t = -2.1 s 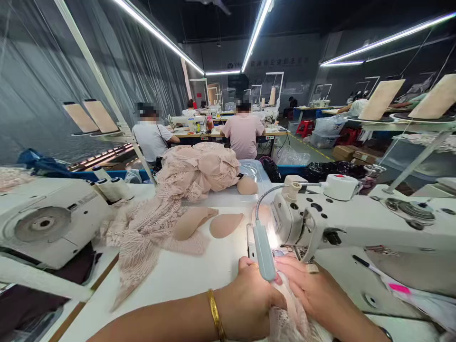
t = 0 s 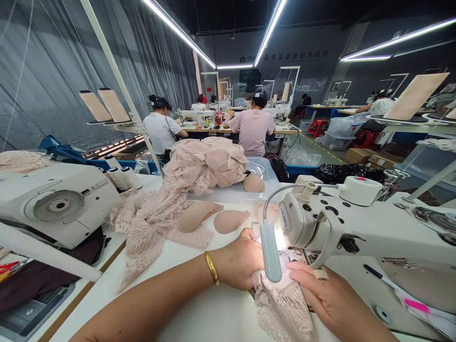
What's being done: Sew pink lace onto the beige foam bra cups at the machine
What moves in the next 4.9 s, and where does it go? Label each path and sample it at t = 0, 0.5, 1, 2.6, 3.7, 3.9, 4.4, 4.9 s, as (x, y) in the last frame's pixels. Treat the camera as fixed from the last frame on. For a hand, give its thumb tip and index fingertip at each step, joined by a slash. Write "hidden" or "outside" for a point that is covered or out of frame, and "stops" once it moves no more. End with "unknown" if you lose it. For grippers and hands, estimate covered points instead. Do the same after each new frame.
beige foam bra cup with pink lace: (283, 294) (283, 287) (278, 287) (286, 280) stops
right hand: (305, 282)/(290, 281) (306, 268)/(305, 280) (290, 293)/(278, 283) (297, 274)/(282, 269) (296, 270)/(285, 260) (299, 271)/(285, 257) (301, 267)/(292, 259) (301, 268)/(295, 264)

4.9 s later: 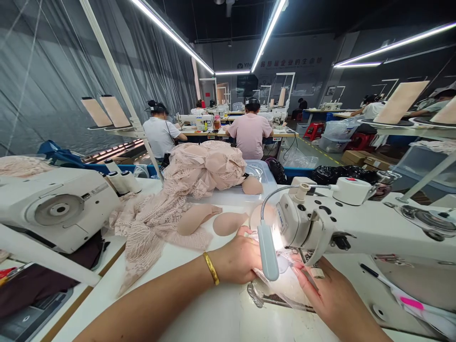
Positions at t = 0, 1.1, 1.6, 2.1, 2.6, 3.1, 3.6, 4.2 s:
beige foam bra cup with pink lace: (280, 274) (271, 258) (267, 245) (260, 232) (255, 220) stops
beige foam bra cup with pink lace: (263, 215) (263, 215) (263, 215) (263, 215) (244, 207) (242, 207) (164, 252) (184, 305)
left hand: (262, 266)/(261, 271) (271, 297)/(259, 294) unknown
right hand: (299, 268)/(293, 264) (292, 294)/(289, 307) (291, 280)/(282, 280) (291, 276)/(280, 266) (291, 272)/(282, 269) (295, 270)/(288, 273) (287, 279)/(281, 280) (240, 276)/(235, 285)

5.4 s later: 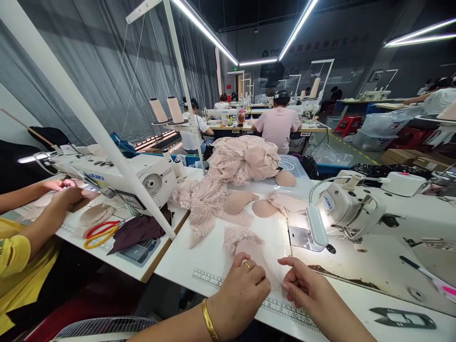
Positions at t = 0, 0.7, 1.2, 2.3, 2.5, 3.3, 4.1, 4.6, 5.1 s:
beige foam bra cup with pink lace: (251, 256) (293, 317) outside outside outside outside outside outside outside
left hand: (260, 282)/(265, 288) (262, 331)/outside outside/(291, 324) outside/(293, 319) outside/(285, 315) outside outside outside outside
right hand: (285, 281)/(279, 269) (317, 298)/(317, 313) unknown

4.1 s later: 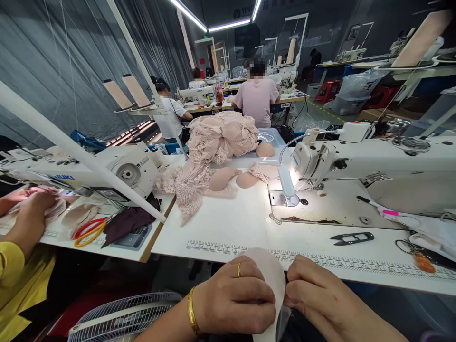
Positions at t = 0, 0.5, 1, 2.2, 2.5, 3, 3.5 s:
beige foam bra cup with pink lace: (266, 288) (268, 289) (268, 287) (263, 285) (262, 286) (271, 278) (266, 275)
left hand: (279, 314)/(272, 318) (283, 334)/(274, 327) (287, 339)/(273, 333) (282, 340)/(267, 333) (276, 325)/(271, 327) (276, 287)/(278, 259) (280, 288)/(276, 265)
right hand: (294, 290)/(295, 311) (297, 288)/(297, 309) (294, 292)/(296, 315) (298, 270)/(304, 284) (297, 305)/(293, 282) (306, 254)/(304, 247) (293, 271)/(294, 284)

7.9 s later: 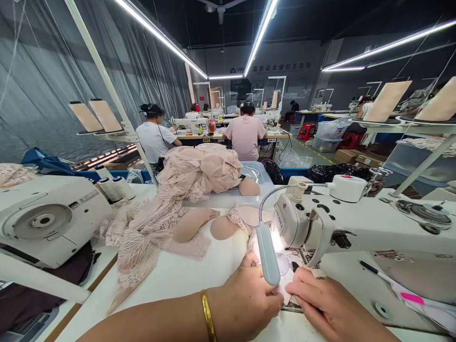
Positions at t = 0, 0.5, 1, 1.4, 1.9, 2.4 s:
beige foam bra cup with pink lace: (247, 217) (247, 217) (247, 217) (229, 219) (234, 330) (254, 299)
beige foam bra cup with pink lace: (274, 268) (267, 248) (265, 234) (263, 220) stops
left hand: (271, 300)/(266, 305) (265, 277)/(263, 282) unknown
right hand: (300, 295)/(292, 303) (293, 287)/(289, 294) (290, 283)/(277, 272) (291, 282)/(284, 284) (290, 285)/(281, 288) (290, 289)/(277, 293)

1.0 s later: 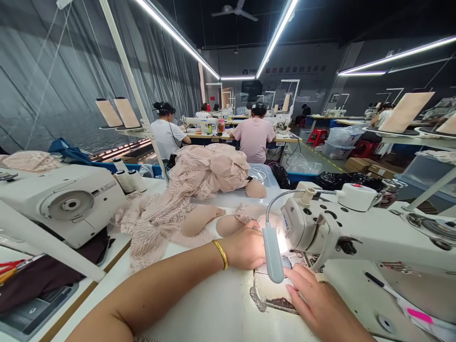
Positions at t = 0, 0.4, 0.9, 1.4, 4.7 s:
beige foam bra cup with pink lace: (251, 213) (236, 217) (235, 321) (256, 295) hidden
beige foam bra cup with pink lace: (269, 234) (269, 220) (269, 220) (269, 220) hidden
right hand: (292, 284)/(279, 273) (292, 284)/(285, 285) (292, 286)/(282, 288) (291, 289)/(278, 292) outside

